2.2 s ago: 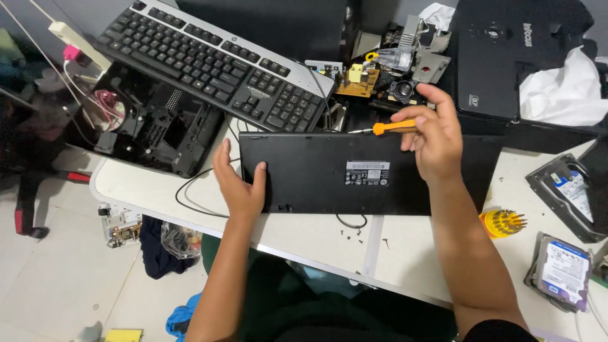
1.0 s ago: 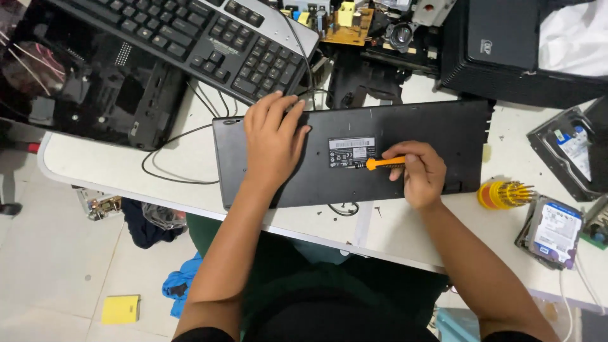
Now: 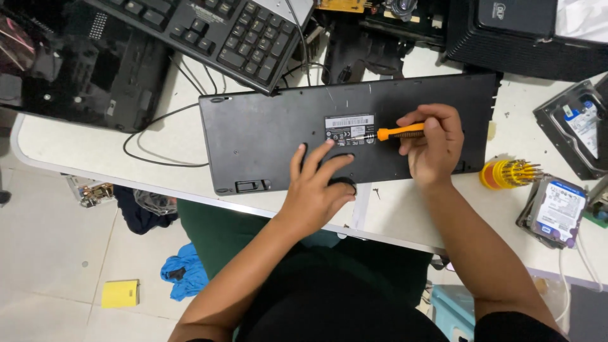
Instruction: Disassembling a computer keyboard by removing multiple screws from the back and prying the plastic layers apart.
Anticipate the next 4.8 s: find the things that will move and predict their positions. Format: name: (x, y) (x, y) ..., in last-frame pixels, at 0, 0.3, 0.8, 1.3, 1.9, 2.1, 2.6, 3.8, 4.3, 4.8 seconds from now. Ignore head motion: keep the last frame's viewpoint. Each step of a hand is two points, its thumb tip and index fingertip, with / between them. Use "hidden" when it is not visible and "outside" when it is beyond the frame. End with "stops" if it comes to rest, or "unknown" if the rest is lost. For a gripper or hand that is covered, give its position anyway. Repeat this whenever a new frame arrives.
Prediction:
black keyboard with barcode label: (348, 134) (346, 132) (351, 123) (360, 119) stops
orange and black screwdriver: (399, 132) (400, 132) (392, 154) (374, 159) (366, 163) (353, 181) (369, 174) (364, 184) (368, 185) (369, 160)
left hand: (356, 196)/(348, 191) (343, 183)/(343, 171) (346, 175)/(345, 136) (347, 171)/(349, 133) (347, 171)/(349, 134) (345, 171)/(349, 134) (348, 171)/(350, 135) (379, 192)/(372, 178) (389, 186)/(389, 179) (375, 165)/(381, 151)
right hand: (434, 120)/(423, 112) (418, 120)/(419, 108) (393, 161)/(402, 132) (368, 170)/(372, 147) (362, 174)/(364, 158) (348, 202)/(342, 204) (358, 182)/(359, 168) (363, 169)/(367, 166) (363, 171)/(368, 173) (370, 160)/(368, 150)

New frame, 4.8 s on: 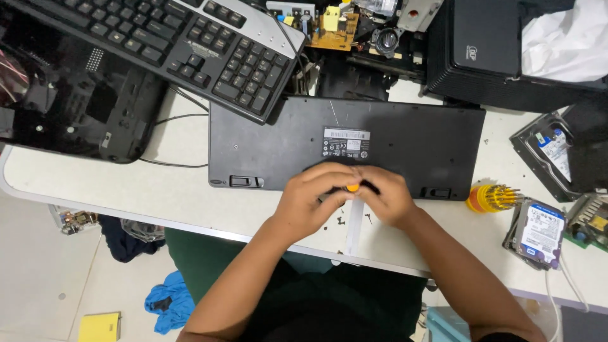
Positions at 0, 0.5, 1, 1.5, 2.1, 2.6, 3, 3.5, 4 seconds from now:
orange and black screwdriver: (351, 186) (344, 189) (348, 191) (353, 171) (368, 189) (366, 197) (368, 191) (374, 188) (372, 183)
left hand: (356, 192)/(361, 179) (361, 199)/(345, 187) (348, 205)/(371, 170) (359, 176)/(368, 164) (377, 199)/(370, 189) (375, 203)/(382, 192) (382, 204)/(377, 185) (385, 198)/(378, 187) (379, 182)/(393, 179)
right hand: (354, 186)/(351, 176) (343, 198)/(347, 171) (348, 189)/(349, 187) (350, 188)/(350, 174) (351, 191)/(352, 181) (349, 193)/(358, 195) (357, 201)/(352, 190) (358, 191)/(361, 185) (357, 185)/(354, 167)

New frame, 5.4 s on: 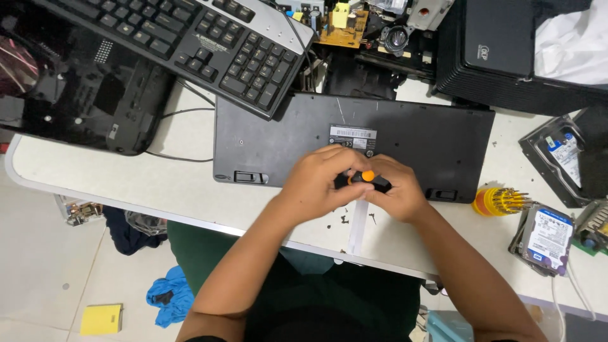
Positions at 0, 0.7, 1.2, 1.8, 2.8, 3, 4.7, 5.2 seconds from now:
orange and black screwdriver: (362, 177) (372, 176) (369, 183) (369, 189) (376, 185) (383, 181) hidden (386, 165)
left hand: (371, 190)/(364, 173) (390, 182)/(394, 159) (375, 202)/(382, 175) (368, 199)/(376, 185) (334, 197)/(337, 179) (333, 195)/(333, 183) (361, 213)/(351, 208) (317, 183)/(315, 176)
right hand: (352, 191)/(358, 180) (357, 180)/(358, 173) (357, 195)/(356, 176) (357, 194)/(360, 188) (362, 188)/(362, 186) (368, 187)/(369, 188) unknown

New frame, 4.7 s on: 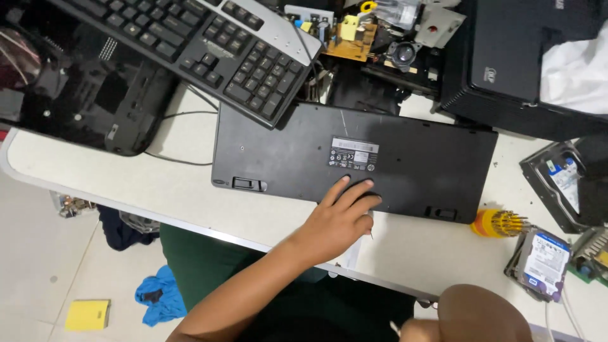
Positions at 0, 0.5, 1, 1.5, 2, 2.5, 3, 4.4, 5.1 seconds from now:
orange and black screwdriver: hidden (402, 185) (341, 181) (327, 187) (314, 201) (315, 198) (319, 193) (328, 197) (321, 203)
left hand: (371, 230)/(362, 224) (329, 197)/(327, 190) (310, 206)/(311, 173) (309, 203)/(310, 171) (306, 198)/(311, 170) (295, 197)/(305, 170) (321, 203)/(328, 192) (339, 211)/(332, 196) (309, 203)/(320, 194)

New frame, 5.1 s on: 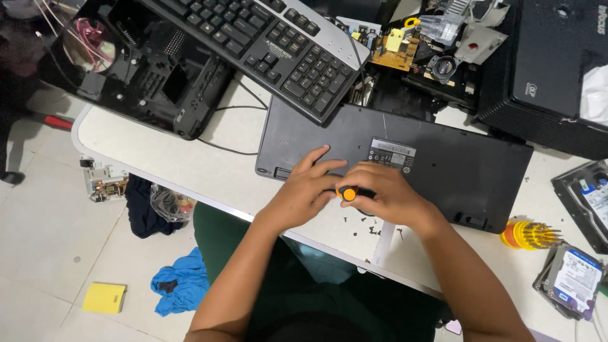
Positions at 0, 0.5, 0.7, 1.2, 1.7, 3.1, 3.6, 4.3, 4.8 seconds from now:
left hand: (333, 194)/(344, 186) (343, 194)/(340, 189) (342, 196)/(339, 187) (343, 196)/(340, 181) (341, 197)/(342, 191) (335, 204)/(349, 174) (344, 195)/(346, 184) (327, 190)/(346, 182) (333, 192)/(342, 186)
right hand: (344, 197)/(338, 187) (339, 211)/(340, 179) (335, 208)/(341, 189) (344, 191)/(334, 174) (343, 193)/(331, 195) (345, 201)/(347, 194) (347, 197)/(341, 193) (348, 195)/(350, 186) (343, 196)/(344, 192)

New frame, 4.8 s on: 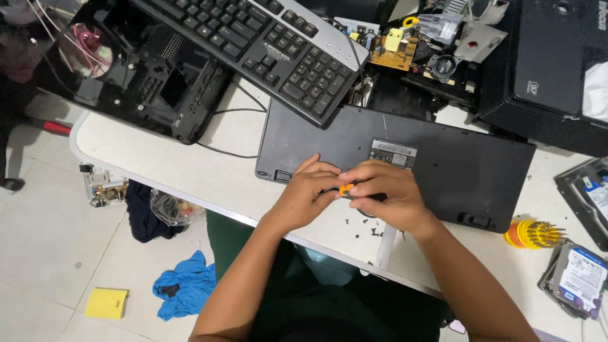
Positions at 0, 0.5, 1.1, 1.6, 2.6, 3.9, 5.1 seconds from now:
black keyboard with barcode label: (391, 160) (391, 160) (391, 160) (391, 160) (391, 160) (389, 179) (379, 185)
orange and black screwdriver: (348, 190) (352, 192) (349, 193) (354, 192) (392, 183) (407, 168) (310, 159)
left hand: (339, 193)/(348, 187) (323, 186)/(336, 180) (333, 201)/(334, 188) (335, 199)/(334, 189) (343, 199)/(340, 196) (279, 143)/(265, 118) (279, 174)/(264, 142)
right hand: (351, 198)/(352, 194) (363, 192)/(350, 189) (353, 197)/(343, 194) (359, 198)/(355, 187) (406, 187)/(423, 167) (419, 162)/(421, 143) (313, 162)/(320, 141)

